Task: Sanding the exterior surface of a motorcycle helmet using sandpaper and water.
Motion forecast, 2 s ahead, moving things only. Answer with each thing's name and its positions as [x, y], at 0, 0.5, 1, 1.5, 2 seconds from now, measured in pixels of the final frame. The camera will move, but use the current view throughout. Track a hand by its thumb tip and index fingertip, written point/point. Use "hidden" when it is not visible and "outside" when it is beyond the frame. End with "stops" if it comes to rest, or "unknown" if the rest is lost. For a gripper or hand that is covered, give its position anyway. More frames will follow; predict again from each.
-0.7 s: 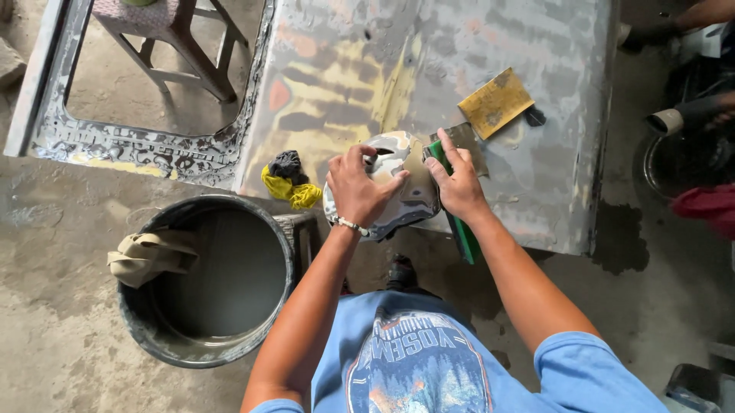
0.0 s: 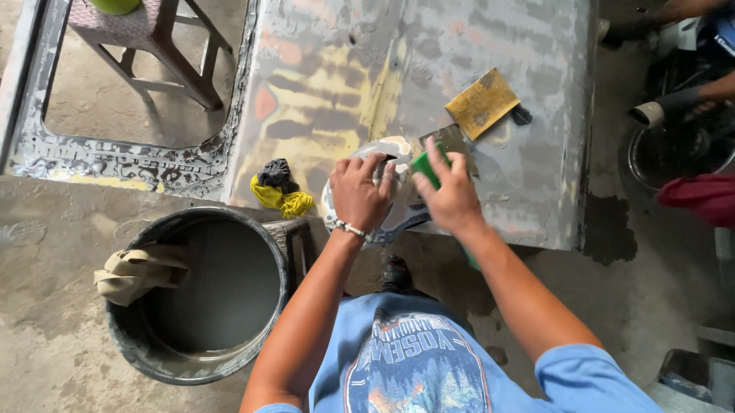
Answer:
long green sanding block: [449, 206] [440, 185] [438, 178] [449, 185] [445, 207]
left hand: [392, 166]/[383, 156] [381, 140]/[383, 139] [376, 139]/[379, 140] [383, 142]/[384, 145] [383, 138]/[382, 142]
right hand: [416, 177]/[432, 138] [404, 153]/[417, 120] [396, 166]/[401, 130] [406, 153]/[417, 115] [406, 162]/[420, 122]

